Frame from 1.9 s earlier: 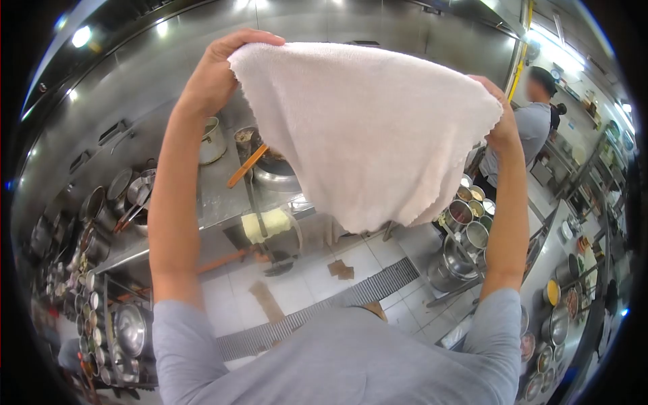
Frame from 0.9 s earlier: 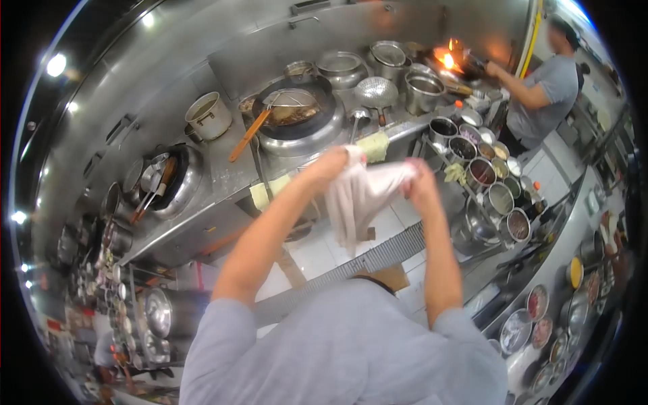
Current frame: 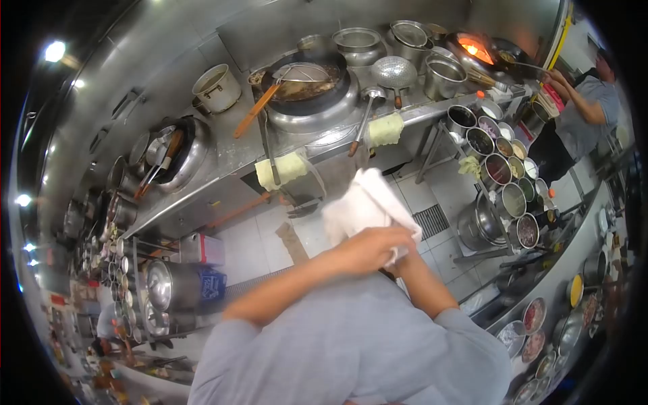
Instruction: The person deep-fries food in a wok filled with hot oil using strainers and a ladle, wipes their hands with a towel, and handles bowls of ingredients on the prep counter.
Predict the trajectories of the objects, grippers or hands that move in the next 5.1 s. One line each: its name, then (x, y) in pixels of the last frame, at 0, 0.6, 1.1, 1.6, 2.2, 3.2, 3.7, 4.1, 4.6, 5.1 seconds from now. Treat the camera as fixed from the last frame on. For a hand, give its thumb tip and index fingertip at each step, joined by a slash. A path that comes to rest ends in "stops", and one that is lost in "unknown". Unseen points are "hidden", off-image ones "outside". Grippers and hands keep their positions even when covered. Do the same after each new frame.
white towel: (369, 210) (377, 206) (353, 208) (358, 199) (357, 212) (356, 177) (355, 186) (354, 196) (354, 176) (380, 156)
left hand: (385, 250)/(411, 247) (371, 271)/(402, 261) (325, 111)/(316, 83) (356, 196)/(353, 173) (318, 159)/(331, 147) (373, 172)/(374, 168) (375, 170)/(368, 158) (367, 186)/(364, 173) (371, 178)/(380, 168) (380, 176)/(380, 163)
right hand: (380, 206)/(368, 194) (343, 204)/(331, 181) (336, 182)/(337, 163) (341, 181)/(342, 173) (322, 200)/(318, 180) (366, 201)/(367, 183) (356, 150)/(368, 123) (358, 194)/(358, 168) (334, 187)/(333, 199) (402, 167)/(390, 155)

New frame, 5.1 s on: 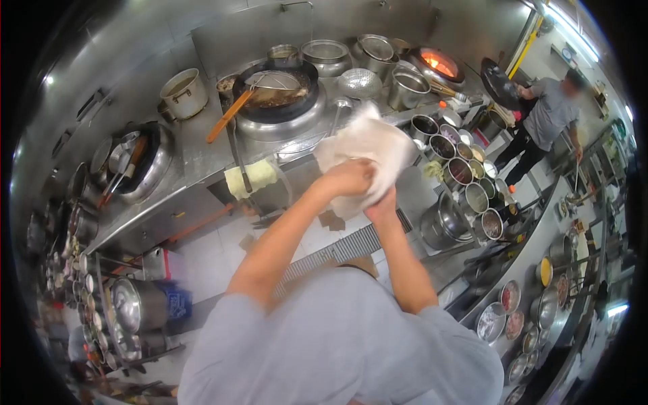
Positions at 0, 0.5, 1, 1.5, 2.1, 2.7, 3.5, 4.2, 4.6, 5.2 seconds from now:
white towel: (367, 157) (367, 194) (380, 192) (372, 188) (355, 224) (373, 231) hidden hidden hidden hidden
left hand: (370, 175)/(367, 164) (362, 151)/(368, 138) (341, 144)/(378, 143) (356, 165)/(354, 133) (326, 233)/(326, 222) (359, 248)/(371, 236) (291, 281)/(289, 279) (289, 273)/(287, 275) (243, 197)/(244, 201) (241, 195)/(254, 199)
right hand: (387, 167)/(374, 157) (368, 164)/(354, 161) (377, 168)/(363, 163) (363, 157)/(352, 156) (343, 215)/(343, 212) (379, 229)/(371, 225) (413, 268)/(415, 263) (413, 243)/(413, 238) (393, 259)/(393, 253) (393, 159)/(396, 154)

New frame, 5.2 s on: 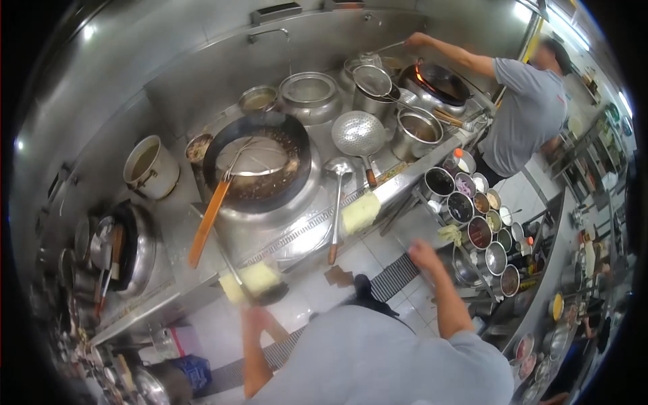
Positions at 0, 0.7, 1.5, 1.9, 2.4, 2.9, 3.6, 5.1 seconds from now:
large mesh strainer with wooden handle: (236, 170) (236, 170) (236, 170) (236, 170) (242, 165) (248, 175) (227, 183) (225, 191)
small mesh strainer with metal handle: (375, 83) (378, 82) (387, 92) (359, 88) (306, 119) (309, 117) (271, 141) (260, 137)
left hand: (244, 304)/(259, 305) (305, 336)/(303, 335) (216, 302)/(204, 298) (176, 275)/(172, 271) (201, 250)/(202, 247) (229, 268)/(224, 258) (182, 274)/(179, 264) (183, 283)/(178, 274)
right hand: (412, 246)/(414, 237) (412, 107)/(409, 111) (422, 130)/(421, 116) (399, 156)/(398, 146) (348, 183)/(347, 172) (341, 177)/(339, 166) (298, 168)/(299, 160) (294, 161)/(293, 158)

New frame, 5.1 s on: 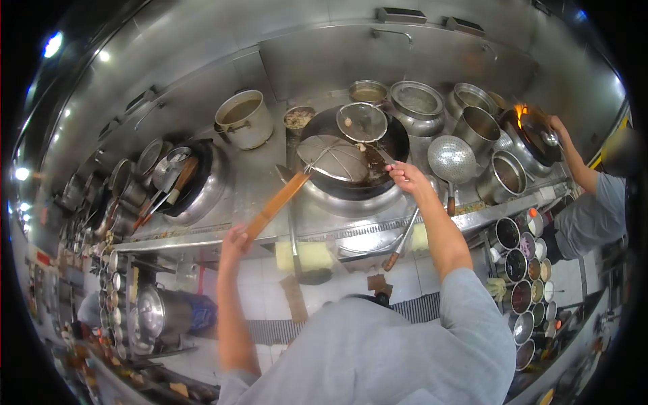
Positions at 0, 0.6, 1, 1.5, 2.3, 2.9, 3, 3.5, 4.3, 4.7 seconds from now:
large mesh strainer with wooden handle: (318, 166) (334, 164) (328, 167) (319, 162) (336, 120) (305, 108) (306, 109) (321, 122) (307, 113) (310, 118)
small mesh strainer with metal handle: (366, 130) (459, 153) (407, 122) (392, 140) (444, 113) (354, 162) (359, 161) (400, 128) (404, 115) (456, 162)
left hand: (246, 233)/(245, 224) (301, 248)/(300, 224) (273, 241)/(278, 218) (252, 220)/(265, 200) (302, 212)/(306, 181) (287, 197)/(282, 173) (287, 197)/(283, 174) (310, 202)/(304, 178) (308, 200)/(299, 174) (301, 199)/(294, 178)
right hand: (393, 163)/(393, 160) (467, 185)/(471, 174) (431, 176)/(433, 163) (411, 178)/(411, 173) (464, 182)/(466, 169) (410, 221)/(406, 206) (412, 219)/(409, 204) (407, 187)/(411, 173) (419, 155)/(419, 157) (464, 179)/(468, 170)

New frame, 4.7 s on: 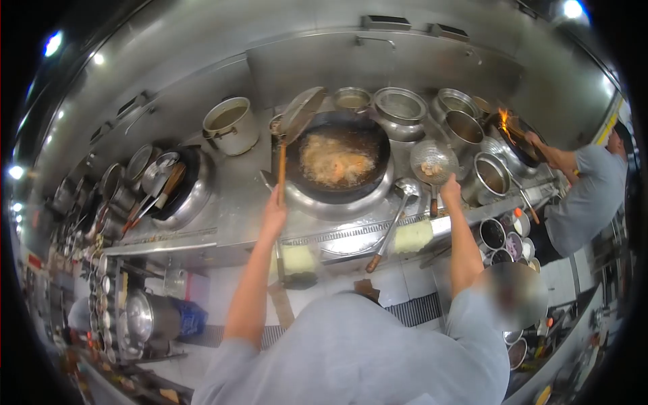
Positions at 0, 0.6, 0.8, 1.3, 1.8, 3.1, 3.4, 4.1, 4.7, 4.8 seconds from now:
large mesh strainer with wooden handle: (293, 124) (297, 145) (286, 142) (281, 135) (276, 133) (297, 127) (296, 136) (284, 152) (277, 158) (280, 158)
small mesh strainer with metal handle: (436, 164) (377, 125) (360, 130) (364, 128) (363, 122) (371, 146) (345, 164) (331, 173) (301, 128) (306, 125)
left hand: (282, 202)/(276, 181) (294, 200)/(292, 188) (287, 201)/(284, 186) (280, 193)/(278, 180) (279, 198)/(276, 182) (284, 201)/(280, 180) (281, 206)/(276, 185) (301, 218)/(292, 199) (283, 212)/(285, 198) (284, 213)/(287, 199)
right hand: (445, 180)/(448, 172) (400, 172)/(403, 161) (377, 167)/(379, 158) (378, 165)/(380, 159) (381, 166)/(380, 157) (420, 206)/(418, 191) (403, 216)/(397, 201) (343, 218)/(344, 208) (347, 186)/(343, 170) (353, 187)/(350, 171)

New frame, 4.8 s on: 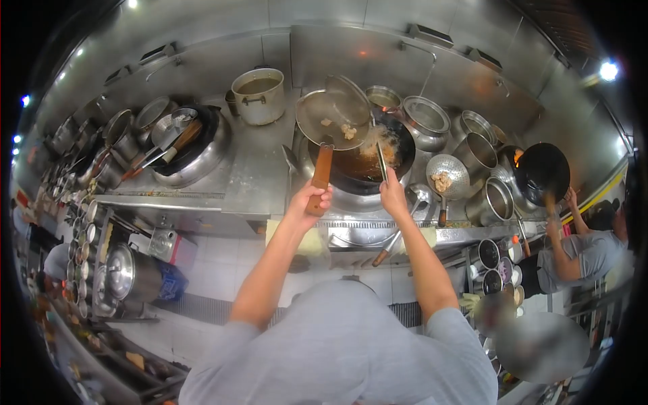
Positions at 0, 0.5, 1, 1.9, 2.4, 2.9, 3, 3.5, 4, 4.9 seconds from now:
large mesh strainer with wooden handle: (329, 134) (329, 122) (337, 125) (474, 146) (389, 95) (353, 126) (350, 135) (335, 130) (322, 122) (320, 126)
small mesh strainer with metal handle: (354, 109) (374, 97) (356, 108) (474, 169) (465, 131) (409, 141) (407, 149) (391, 157) (391, 128) (358, 128)
left hand: (321, 188)/(325, 175) (317, 183)/(320, 166) (321, 182)/(327, 167) (443, 196)/(442, 175) (362, 176)/(358, 145) (347, 192)/(341, 174) (346, 195)/(343, 179) (325, 204)/(322, 181) (323, 184)/(319, 165) (326, 184)/(322, 170)
right hand: (386, 179)/(385, 164) (436, 172)/(432, 154) (419, 154)/(412, 141) (459, 195)/(463, 194) (460, 194)/(465, 183) (414, 186)/(418, 174) (410, 193)/(415, 181) (400, 200)/(401, 193) (401, 187)/(402, 172) (374, 183)/(374, 168)

